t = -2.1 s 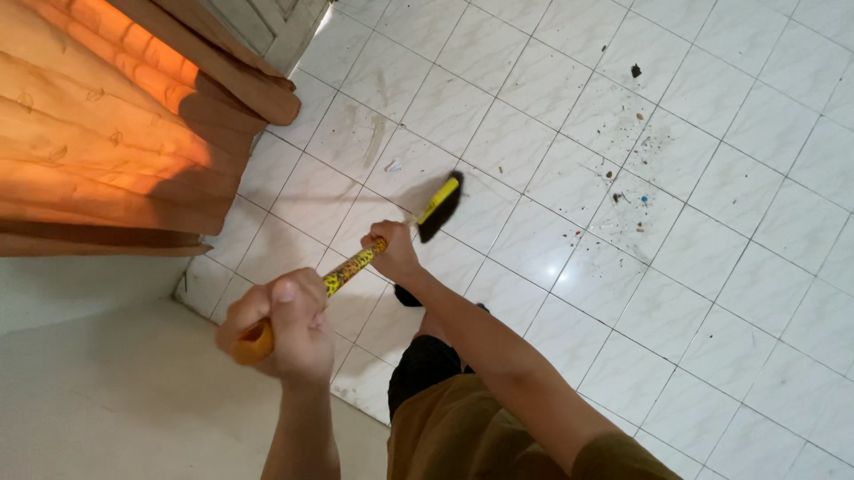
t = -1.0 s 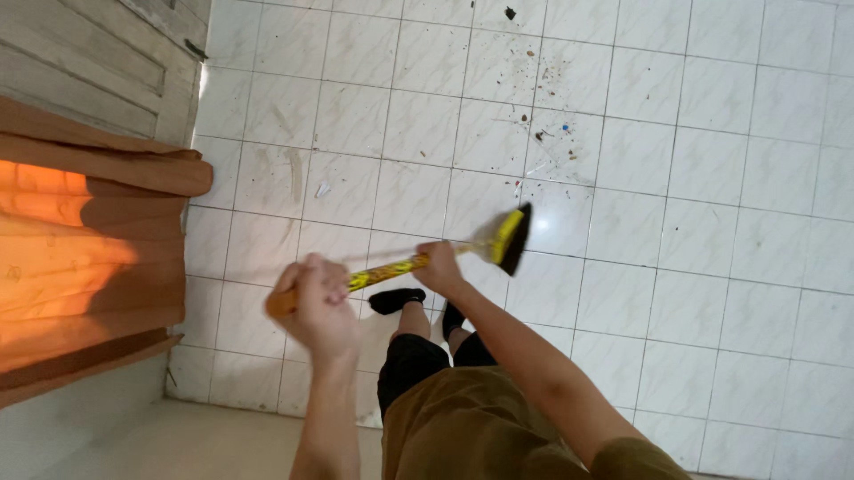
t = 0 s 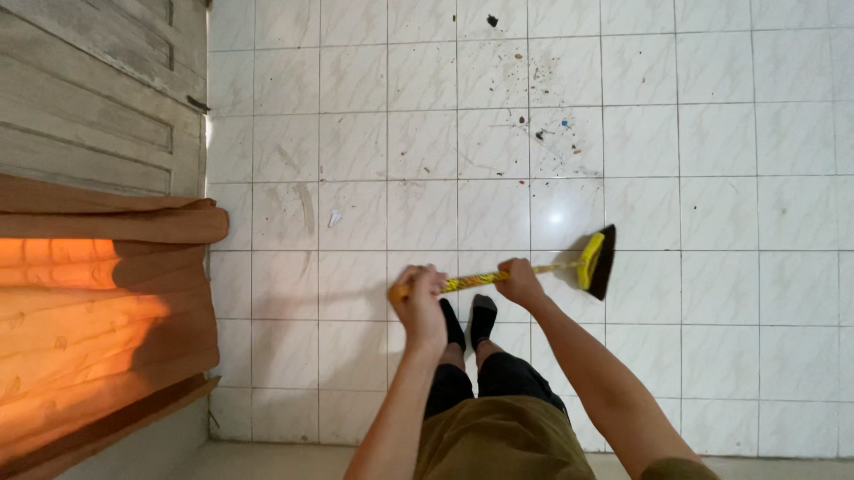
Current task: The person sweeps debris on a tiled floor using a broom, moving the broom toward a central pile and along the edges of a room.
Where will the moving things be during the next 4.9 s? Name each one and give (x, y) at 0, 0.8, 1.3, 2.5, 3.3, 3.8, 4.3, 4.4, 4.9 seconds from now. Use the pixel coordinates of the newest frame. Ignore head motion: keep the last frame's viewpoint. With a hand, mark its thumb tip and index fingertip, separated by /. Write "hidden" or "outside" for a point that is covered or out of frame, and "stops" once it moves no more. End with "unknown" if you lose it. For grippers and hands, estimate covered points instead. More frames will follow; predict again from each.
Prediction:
yellow broom with leopard-print handle: (488, 279) (442, 250) (397, 247) (546, 204) (556, 200) (485, 195) (510, 174) (556, 175) (672, 221)
left hand: (426, 267)/(427, 289) (352, 244)/(353, 263) (334, 257)/(340, 272) (544, 192)/(541, 222) (519, 198)/(518, 220) (502, 197)/(497, 227) (426, 147)/(428, 171) (491, 139)/(492, 165) (659, 199)/(663, 217)
right hand: (498, 279)/(502, 279) (452, 251)/(454, 251) (402, 249)/(405, 244) (528, 214)/(526, 207) (546, 207)/(547, 206) (453, 207)/(456, 204) (500, 189)/(501, 188) (542, 192)/(542, 188) (651, 235)/(649, 232)

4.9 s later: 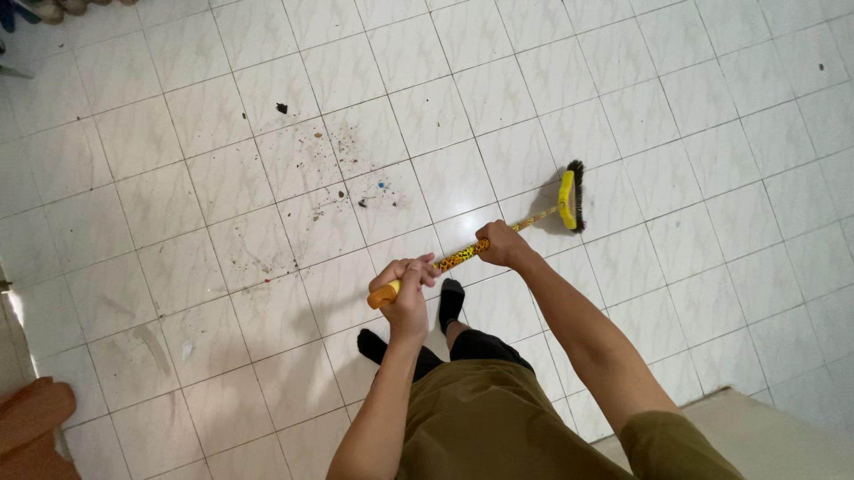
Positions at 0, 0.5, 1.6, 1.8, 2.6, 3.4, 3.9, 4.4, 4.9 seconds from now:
yellow broom with leopard-print handle: (472, 249) (301, 268) (296, 307) (259, 317) (481, 157) (409, 159) (420, 162) (319, 240) (377, 221)
left hand: (416, 264)/(424, 282) (226, 335)/(212, 374) (226, 354)/(227, 391) (139, 407)/(138, 449) (463, 147)/(471, 171) (326, 185)/(333, 214) (387, 177)/(400, 191) (203, 312)/(215, 327) (310, 234)/(329, 258)
right hand: (483, 251)/(482, 247) (308, 265)/(320, 262) (320, 297)/(315, 293) (291, 305)/(291, 301) (484, 165)/(485, 161) (414, 170)/(422, 168) (429, 169)/(427, 167) (339, 238)/(343, 235) (395, 215)/(397, 211)

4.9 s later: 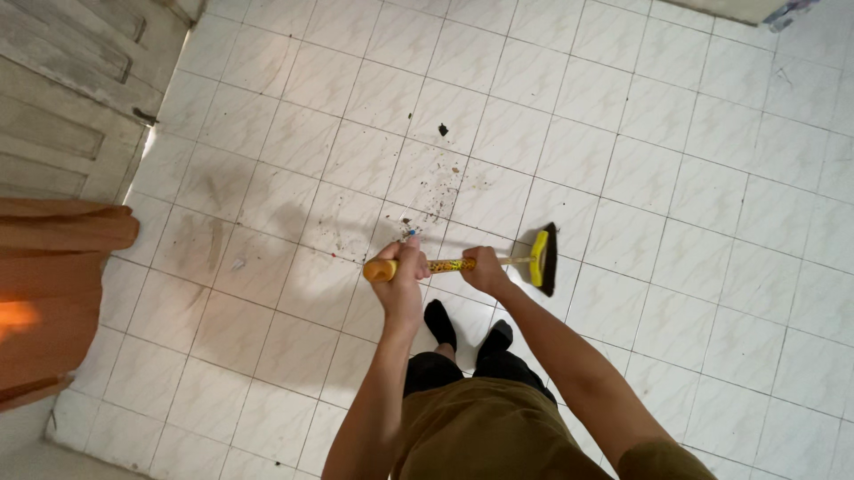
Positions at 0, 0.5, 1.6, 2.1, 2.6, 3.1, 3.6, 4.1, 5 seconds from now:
yellow broom with leopard-print handle: (456, 264) (351, 254) (306, 248) (519, 219) (437, 185) (534, 176) (576, 204) (487, 174) (451, 190)
left hand: (414, 240)/(411, 269) (258, 259)/(255, 297) (177, 251)/(165, 288) (480, 194)/(478, 213) (417, 162)/(417, 182) (474, 137)/(473, 142) (559, 183)/(564, 196) (471, 154)/(457, 191) (435, 176)/(435, 195)
right hand: (464, 266)/(467, 264) (359, 254)/(374, 254) (321, 253)/(322, 253) (525, 230)/(527, 229) (430, 201)/(428, 197) (531, 193)/(536, 197) (563, 218)/(563, 218) (463, 191)/(463, 190) (439, 207)/(441, 202)

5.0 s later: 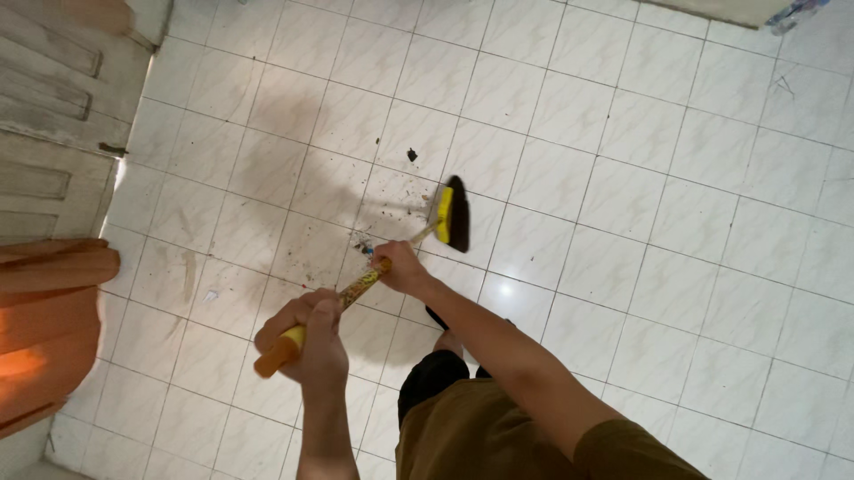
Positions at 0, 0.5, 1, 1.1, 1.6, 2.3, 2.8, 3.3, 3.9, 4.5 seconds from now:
yellow broom with leopard-print handle: (372, 276) (377, 238) (420, 229) (374, 219) (369, 195) (506, 192) (411, 198) (467, 217) (328, 237) (465, 202)
left hand: (325, 303)/(323, 330) (258, 244)/(251, 275) (358, 214)/(358, 232) (302, 210)/(299, 229) (223, 187)/(211, 222) (468, 175)/(467, 197) (327, 215)/(331, 253) (412, 215)/(414, 235) (240, 282)/(249, 320) (415, 205)/(417, 221)
right hand: (378, 272)/(378, 268) (394, 244)/(396, 242) (440, 236)/(442, 234) (393, 227)/(395, 224) (379, 210)/(384, 207) (503, 205)/(507, 202) (412, 206)/(421, 206) (476, 220)/(481, 222) (333, 241)/(347, 243) (476, 204)/(479, 204)

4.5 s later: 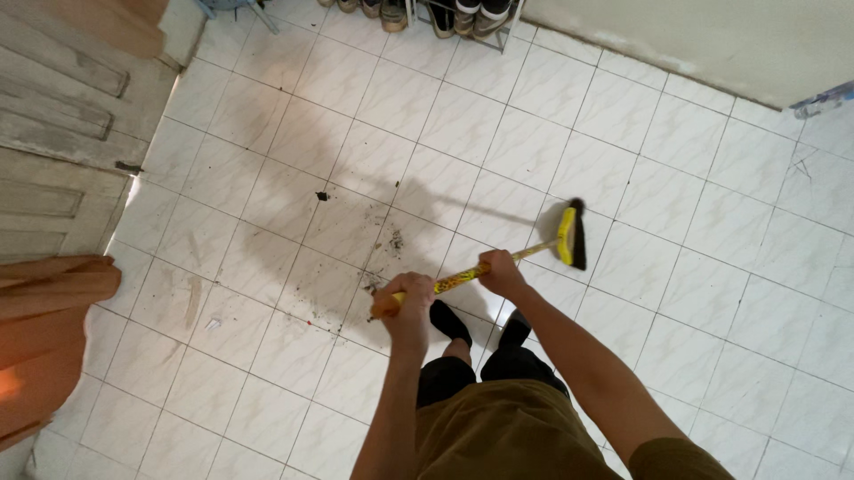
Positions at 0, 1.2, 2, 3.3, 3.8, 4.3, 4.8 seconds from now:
yellow broom with leopard-print handle: (470, 273) (526, 252) (427, 251) (387, 230) (450, 232) (321, 243) (459, 239)
left hand: (420, 279)/(419, 297) (501, 255)/(502, 276) (342, 311)/(339, 349) (265, 243)/(278, 268) (407, 223)/(411, 244) (253, 262)/(266, 296) (396, 236)/(402, 252)
right hand: (479, 268)/(482, 268) (526, 250)/(530, 249) (423, 251)/(425, 248) (402, 232)/(405, 235) (463, 231)/(467, 231) (337, 234)/(345, 236) (470, 239)/(476, 240)

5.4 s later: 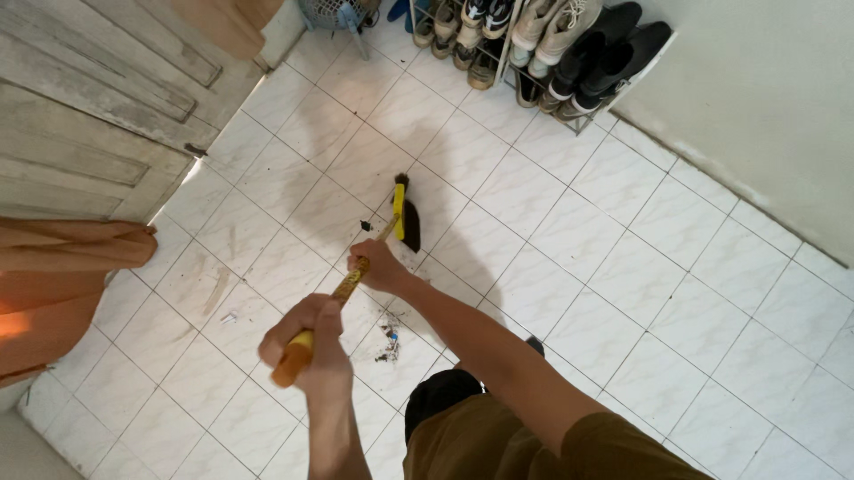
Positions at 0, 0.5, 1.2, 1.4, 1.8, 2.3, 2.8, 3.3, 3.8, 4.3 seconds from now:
yellow broom with leopard-print handle: (356, 273) (478, 252) (438, 238) (437, 226) (600, 207) (513, 200) (500, 178) (483, 188) (396, 163) (505, 176)
left hand: (327, 306)/(327, 322) (413, 244)/(408, 258) (424, 244)/(429, 272) (394, 234)/(393, 280) (562, 183)/(565, 199) (502, 184)/(504, 214) (426, 171)/(425, 195) (445, 169)/(453, 190) (283, 122)/(294, 163) (471, 141)/(473, 166)
right hand: (347, 263)/(361, 267) (487, 253)/(491, 257) (425, 237)/(433, 239) (428, 233)/(429, 233) (589, 218)/(597, 221) (494, 207)/(499, 209) (494, 194)/(499, 193) (477, 194)/(485, 200) (392, 175)/(406, 187) (505, 186)/(515, 191)

